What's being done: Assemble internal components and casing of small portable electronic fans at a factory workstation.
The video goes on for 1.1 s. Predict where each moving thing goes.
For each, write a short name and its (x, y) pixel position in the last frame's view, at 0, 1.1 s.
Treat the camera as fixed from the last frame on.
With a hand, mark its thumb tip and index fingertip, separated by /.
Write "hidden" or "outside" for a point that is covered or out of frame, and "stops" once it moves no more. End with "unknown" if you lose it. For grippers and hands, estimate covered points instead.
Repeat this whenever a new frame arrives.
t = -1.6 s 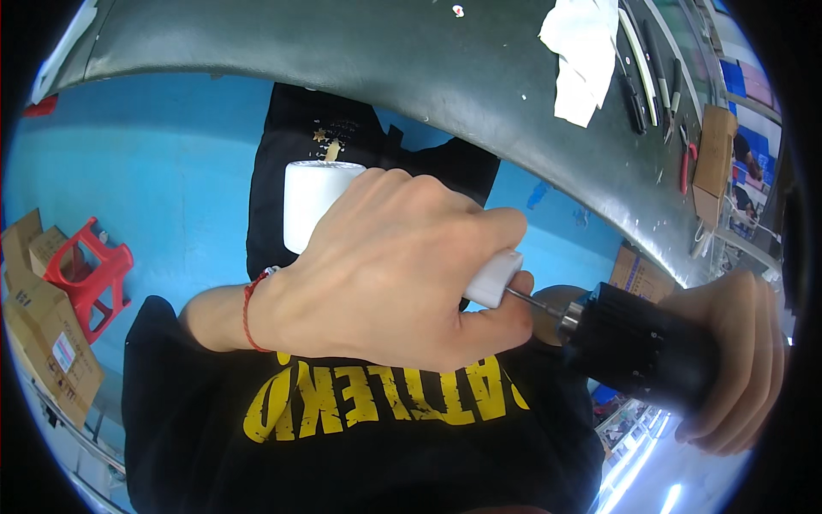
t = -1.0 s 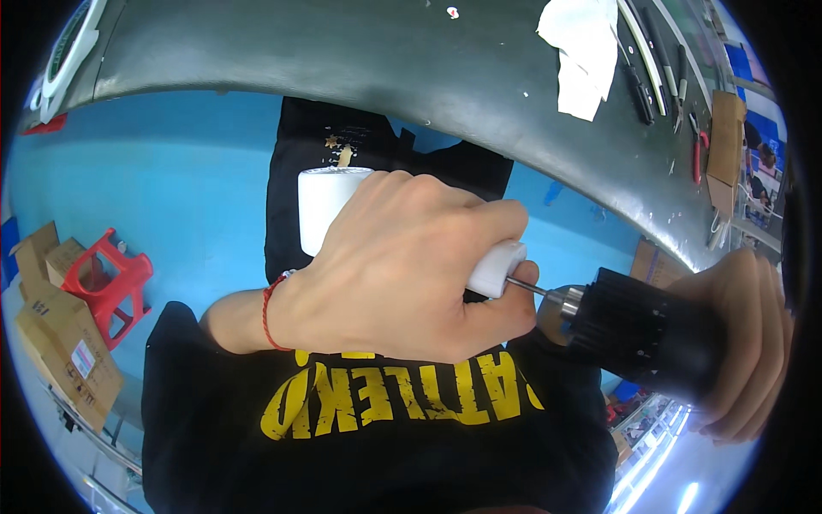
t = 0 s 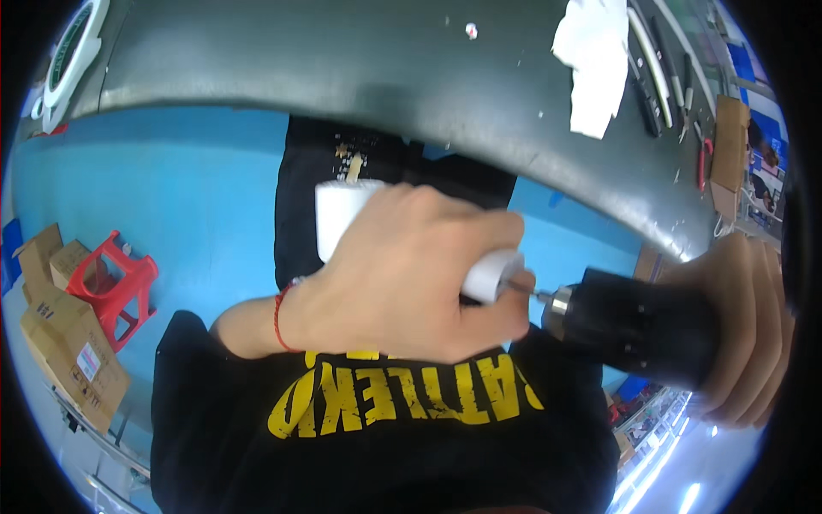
white handheld fan: (398, 244) (391, 170)
left hand: (486, 290)/(475, 277) (503, 183)/(496, 104)

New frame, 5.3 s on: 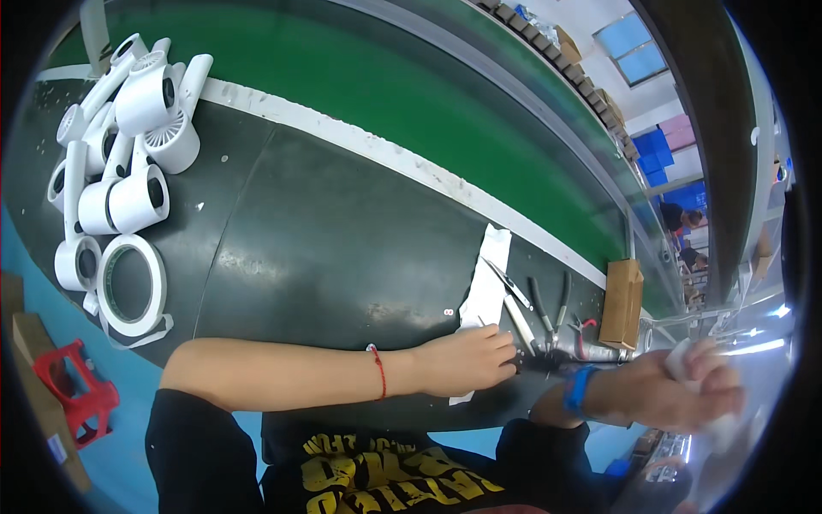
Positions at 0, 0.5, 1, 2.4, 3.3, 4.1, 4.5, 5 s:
white handheld fan: (704, 405) (518, 115) (514, 84) (630, 113) hidden hidden hidden hidden
white handheld fan: (143, 105) (143, 105) (143, 105) (402, 336) (435, 453) (454, 429) (453, 418) (446, 414)
white fan handle cover: hidden hidden hidden (338, 171) (394, 449) (420, 436) (423, 430) (420, 422)
left hand: (482, 372)/(488, 366) (478, 370)/(492, 363) (481, 373)/(494, 361) (498, 365)/(509, 349) (428, 447)/(428, 445) (435, 433)/(446, 397) (432, 424)/(441, 406) (439, 425)/(435, 389)
right hand: (718, 361)/(710, 342) (534, 111)/(516, 106) (526, 71)/(509, 76) (427, 341)/(378, 355) (458, 424)/(449, 447) (425, 440)/(454, 417) (418, 440)/(439, 410) (412, 449)/(437, 413)

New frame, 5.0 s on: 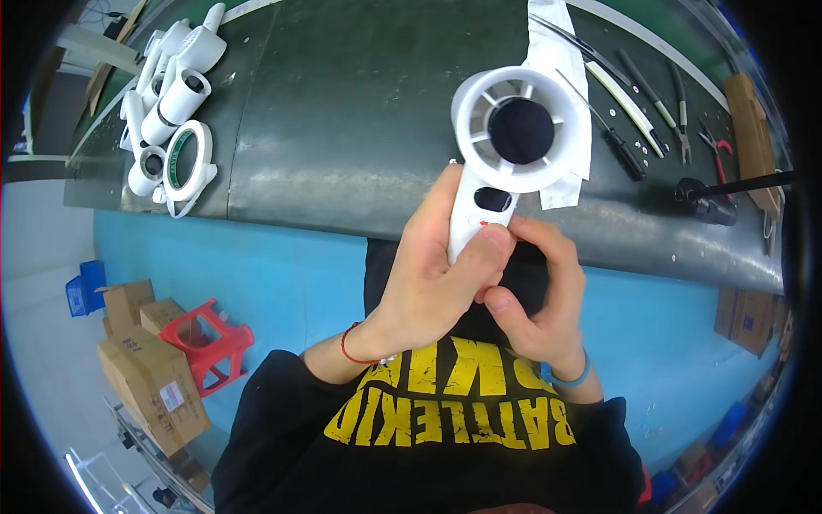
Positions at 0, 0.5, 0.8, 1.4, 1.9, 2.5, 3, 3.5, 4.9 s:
black electric screwdriver: (706, 203) (706, 203) (706, 203) (706, 203) (751, 232) (729, 277) (715, 271) (700, 267) (692, 276)
white handheld fan: (496, 190) (482, 186) (480, 176) (464, 206) (470, 212) (485, 205) (476, 197) (475, 198) (543, 176)
white fan handle cover: (480, 234) (468, 239) (501, 238) hidden hidden hidden hidden hidden hidden
left hand: (501, 229)/(505, 186) (470, 211)/(495, 199) (493, 246)/(484, 157) (528, 219)/(538, 129) (567, 289)/(522, 207) (575, 248)/(541, 203) (555, 222)/(539, 198) (556, 228)/(536, 202) (588, 191)/(600, 171)
right hand: (482, 293)/(510, 221) (475, 297)/(501, 220) (473, 300)/(524, 208) (637, 227)/(694, 146) (783, 209)/(773, 161) unknown

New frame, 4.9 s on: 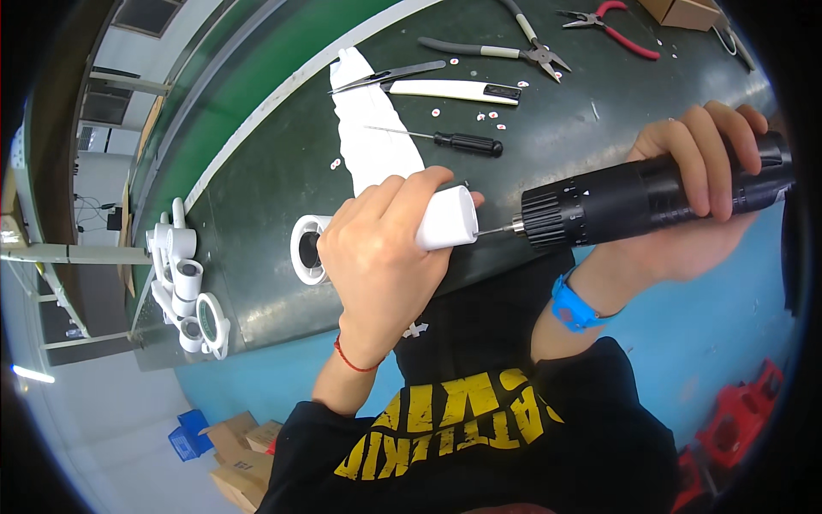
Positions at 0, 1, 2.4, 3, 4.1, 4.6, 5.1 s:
black electric screwdriver: (649, 195) (652, 172) (611, 88) stops
white handheld fan: (385, 234) (398, 231) (389, 262) (344, 269) (343, 279) stops
white fan handle cover: hidden hidden (418, 255) (363, 198) (324, 175) stops
small black-handled screwdriver: (446, 139) (446, 139) (446, 139) (446, 139) (446, 139) (446, 142) (367, 244)
left hand: (453, 206)/(440, 186) (464, 208)/(460, 190) (385, 281)/(347, 245) (345, 285)/(315, 258) (350, 301)/(317, 265) (349, 305)/(317, 269) (358, 305)/(316, 256)
right hand: (767, 183)/(756, 132) (762, 196)/(738, 115) (442, 283)/(413, 230) (381, 230)/(358, 176) (535, 102)/(505, 74) (514, 143)/(495, 117) (495, 54)/(399, 145)

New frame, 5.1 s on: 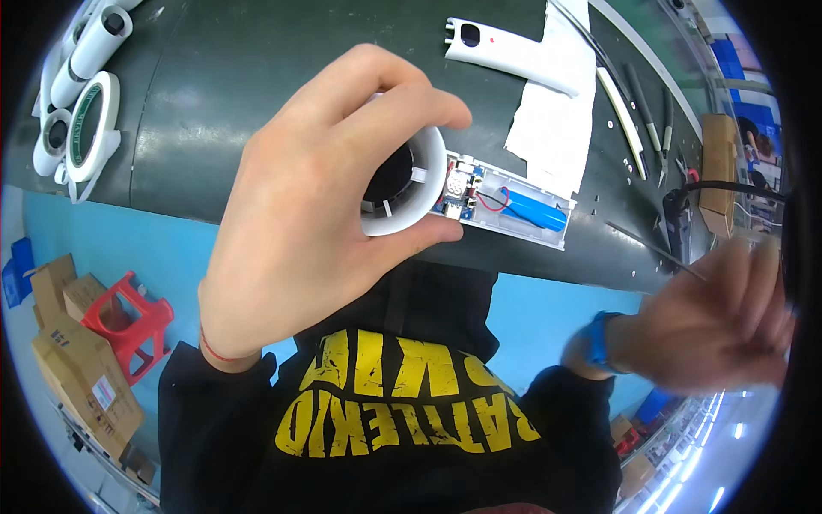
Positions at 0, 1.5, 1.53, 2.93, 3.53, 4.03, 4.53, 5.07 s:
white handheld fan: (452, 189) (423, 209) (427, 207) (438, 213) (439, 209) (435, 213) (446, 234) hidden
small black-handled screwdriver: (700, 276) (578, 295) (581, 295) (586, 317) (588, 317) (580, 263) (596, 265) (597, 255)
left hand: (421, 230)/(454, 132) (435, 272)/(465, 149) (440, 275)/(469, 150) (462, 276)/(453, 162) (445, 260)/(455, 149) (463, 265)/(454, 167) (450, 289)/(475, 209) unknown

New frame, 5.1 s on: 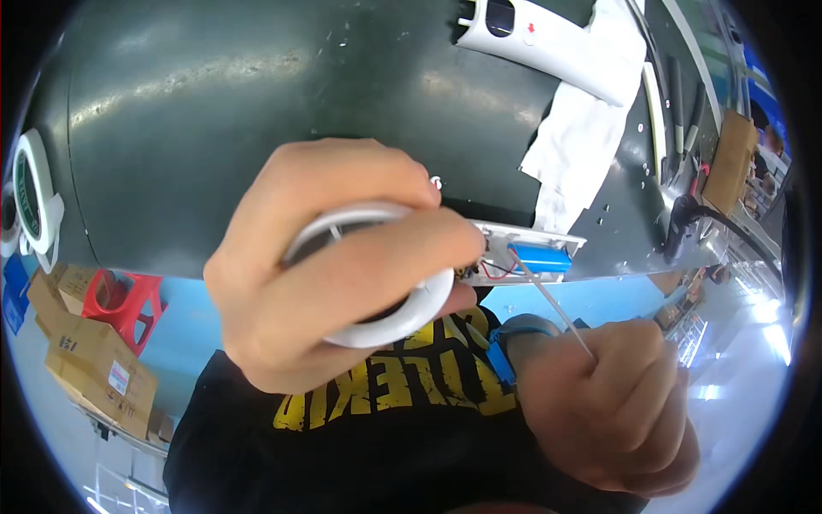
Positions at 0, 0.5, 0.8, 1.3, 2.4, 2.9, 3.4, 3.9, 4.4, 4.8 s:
white handheld fan: hidden hidden hidden hidden (431, 264) (460, 241) (456, 259) (459, 259) (453, 232) (442, 220)
white fan handle cover: (546, 45) (546, 45) (546, 45) (546, 45) (546, 45) (571, 40) (684, 275) (644, 382) (553, 232) (514, 241)
small black-handled screwdriver: (588, 355) (583, 331) (575, 343) (559, 312) (676, 226) (678, 235) (679, 250) stops
right hand: (627, 405)/(604, 387) (633, 352)/(613, 365) (636, 355)/(612, 373) (715, 383)/(706, 383) (694, 255)/(682, 224) (574, 52)/outside (730, 219)/(652, 170) (677, 392)/(595, 280) (541, 229)/(564, 187) (507, 253)/(516, 211)

